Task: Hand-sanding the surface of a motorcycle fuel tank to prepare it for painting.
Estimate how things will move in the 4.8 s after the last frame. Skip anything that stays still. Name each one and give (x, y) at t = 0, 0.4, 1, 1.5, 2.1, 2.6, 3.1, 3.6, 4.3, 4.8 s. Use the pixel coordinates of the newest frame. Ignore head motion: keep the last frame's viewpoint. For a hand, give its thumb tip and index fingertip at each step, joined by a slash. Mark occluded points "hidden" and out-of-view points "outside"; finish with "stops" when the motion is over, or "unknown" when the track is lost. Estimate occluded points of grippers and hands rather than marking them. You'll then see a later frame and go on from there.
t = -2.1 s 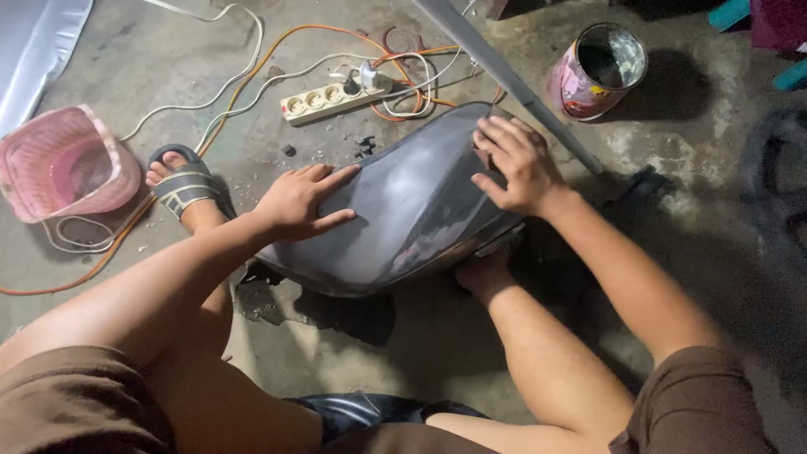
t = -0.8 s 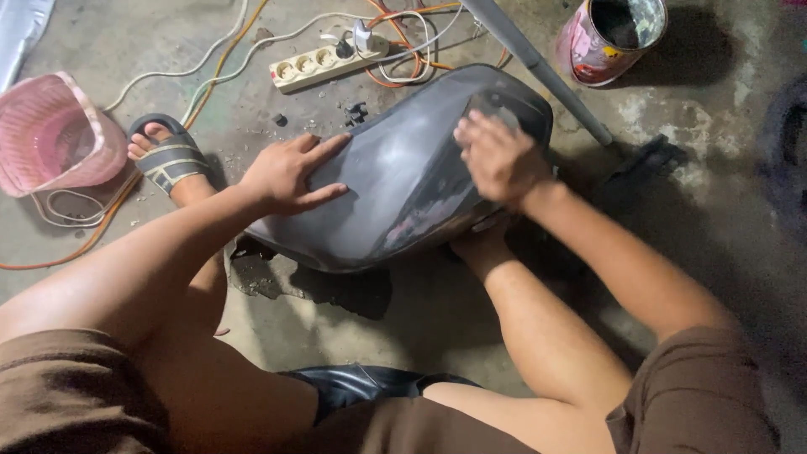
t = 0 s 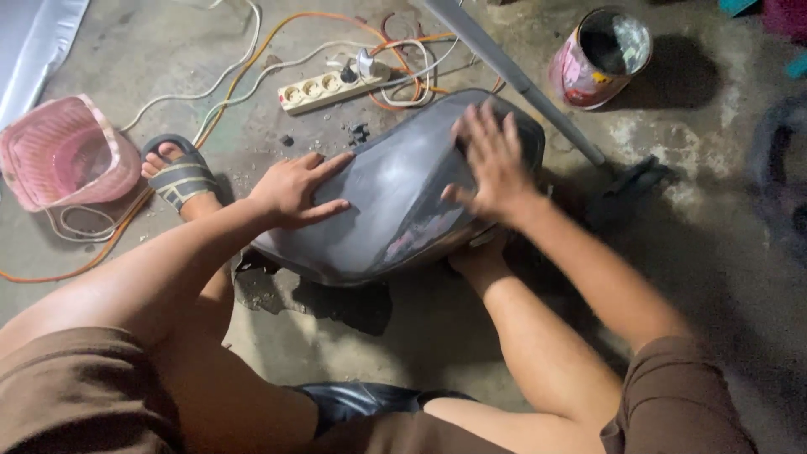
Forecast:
folded piece of sandpaper: (482, 136) (497, 125) (429, 192) (499, 135) (438, 164) (479, 170) (492, 174) (503, 183) (398, 219) (386, 221)
left hand: (343, 205)/(349, 152) (343, 205)/(349, 152) (341, 207)/(347, 153) (342, 207)/(348, 155) (355, 199)/(368, 157) (361, 225)/(368, 155) (358, 221)/(364, 152) (358, 218)/(362, 151) (348, 241)/(361, 148) (340, 241)/(357, 150)
right hand: (437, 189)/(455, 121) (448, 171)/(473, 95) (406, 263)/(405, 181) (458, 172)/(486, 107) (383, 208)/(415, 146) (435, 187)/(460, 142) (451, 179)/(480, 145) (448, 186)/(490, 151) (346, 278)/(365, 207) (344, 287)/(361, 221)

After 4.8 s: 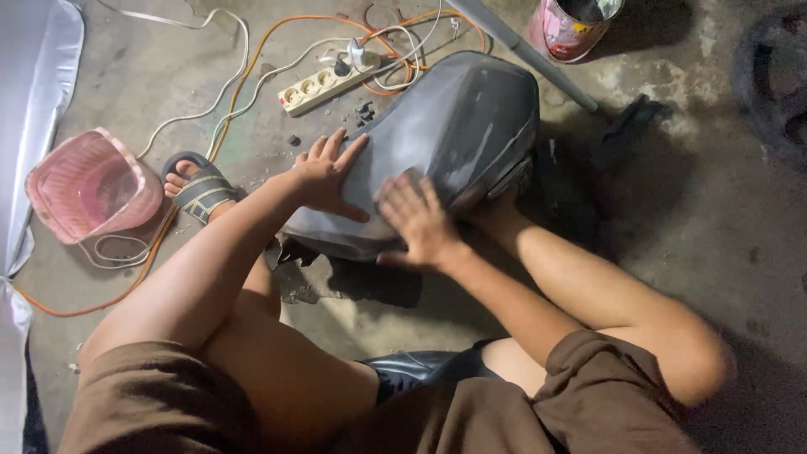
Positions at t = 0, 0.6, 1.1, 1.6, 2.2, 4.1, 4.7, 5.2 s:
folded piece of sandpaper: (403, 197) (403, 187) (428, 166) (486, 140) (482, 124) (419, 199) (419, 203) (420, 195)
right hand: (376, 266)/(380, 202) (369, 249)/(368, 185) (384, 218)/(396, 161) (428, 178)/(458, 126) (442, 190)/(453, 129) (409, 259)/(392, 205) (408, 257)/(395, 205) (402, 250)/(393, 199)

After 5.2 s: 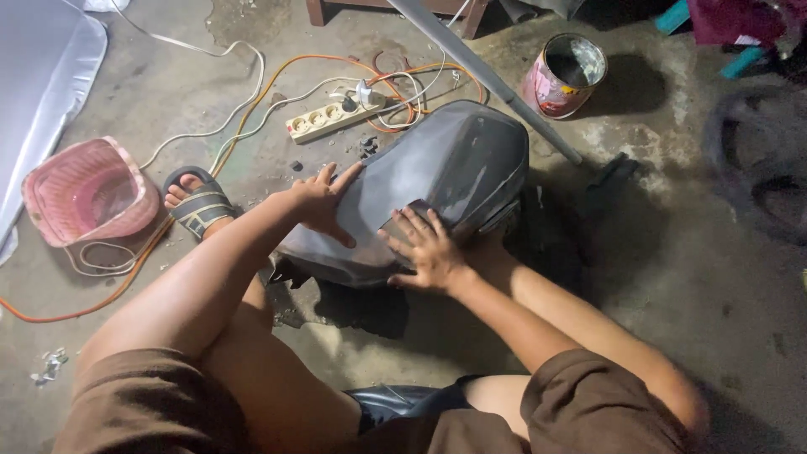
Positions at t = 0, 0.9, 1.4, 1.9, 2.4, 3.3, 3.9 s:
folded piece of sandpaper: (412, 226) (483, 176) (502, 172) (402, 233) (503, 180) (503, 173) (489, 182)
right hand: (390, 277)/(387, 227) (432, 219)/(451, 165) (451, 202)/(474, 153) (387, 294)/(376, 234) (449, 220)/(478, 163) (447, 214)/(468, 162) (438, 224)/(458, 171)

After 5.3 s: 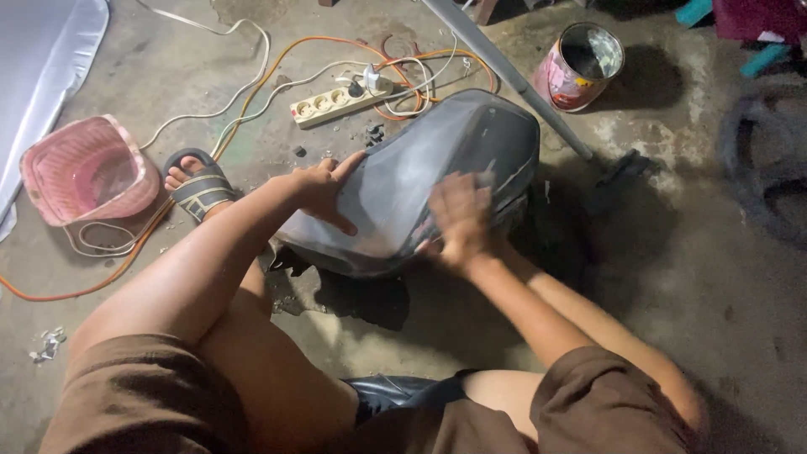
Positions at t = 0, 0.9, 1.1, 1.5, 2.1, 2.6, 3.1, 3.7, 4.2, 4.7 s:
folded piece of sandpaper: (462, 197) (396, 229) (467, 168) (428, 202) (460, 177) (489, 164) (465, 174) (438, 203) (421, 236) (485, 182)
left hand: (353, 233)/(358, 151) (351, 233)/(358, 149) (351, 233)/(358, 150) (352, 235)/(357, 149) (353, 235)/(358, 149) (350, 237)/(357, 152) (348, 237)/(356, 154) (359, 231)/(363, 149) (376, 237)/(386, 159) (364, 238)/(368, 159)
right hand: (418, 249)/(431, 191) (372, 290)/(370, 234) (424, 216)/(435, 166) (392, 263)/(400, 199) (412, 240)/(428, 174) (433, 212)/(458, 154) (424, 224)/(433, 172) (416, 256)/(411, 201) (399, 290)/(399, 237) (426, 225)/(450, 172)

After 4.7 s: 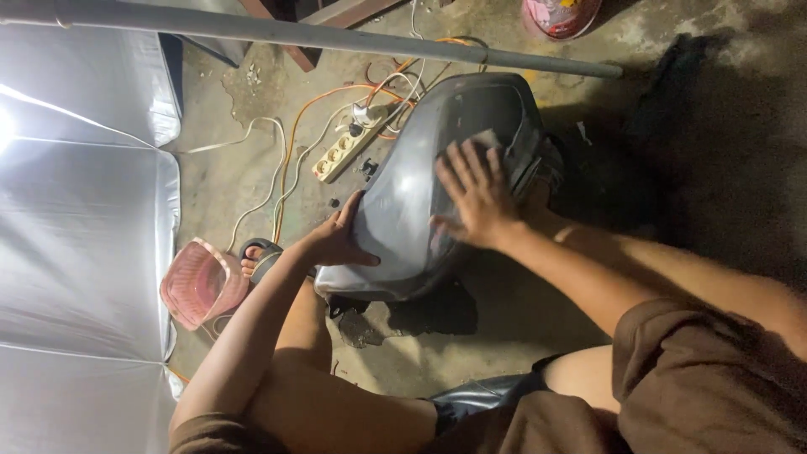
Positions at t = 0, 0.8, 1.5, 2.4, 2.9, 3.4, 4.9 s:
folded piece of sandpaper: (472, 159) (419, 259) (423, 240) (492, 145) (471, 151) (469, 155) (417, 216)
left hand: (379, 260)/(361, 188) (375, 266)/(359, 195) (377, 268)/(360, 197) (382, 270)/(367, 196) (383, 266)/(365, 192) (360, 260)/(350, 184) (368, 256)/(352, 179)
right hand: (428, 226)/(432, 165) (417, 316)/(395, 266) (416, 292)/(400, 244) (454, 209)/(460, 151) (441, 223)/(437, 168) (434, 219)/(437, 163) (419, 291)/(398, 227)

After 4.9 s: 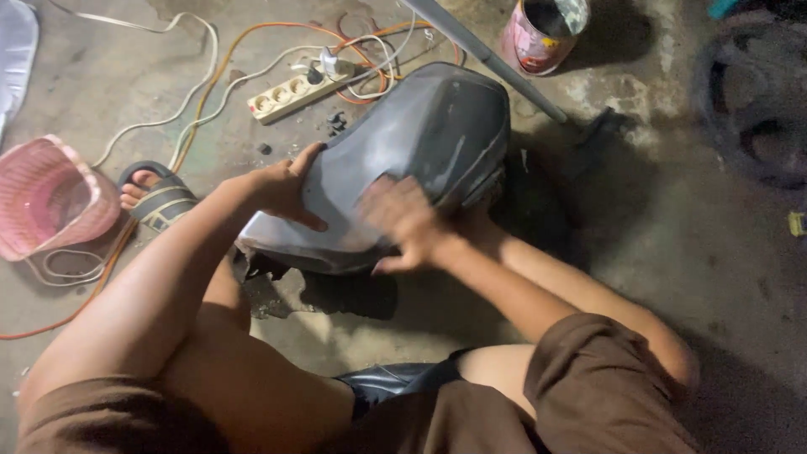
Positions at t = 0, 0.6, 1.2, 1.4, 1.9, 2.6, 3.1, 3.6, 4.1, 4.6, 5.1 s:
folded piece of sandpaper: (388, 199) (474, 145) (466, 118) (484, 126) (369, 220) (447, 140) (392, 172) (422, 159) (457, 130) (376, 223) (398, 190)
right hand: (376, 274)/(364, 206) (414, 191)/(441, 136) (417, 170)/(433, 112) (438, 156)/(467, 106) (357, 288)/(341, 230) (397, 199)/(416, 137) (376, 232)/(366, 179) (381, 220)/(391, 158) (416, 188)/(425, 127) (371, 290)/(349, 231) (371, 264)/(369, 196)

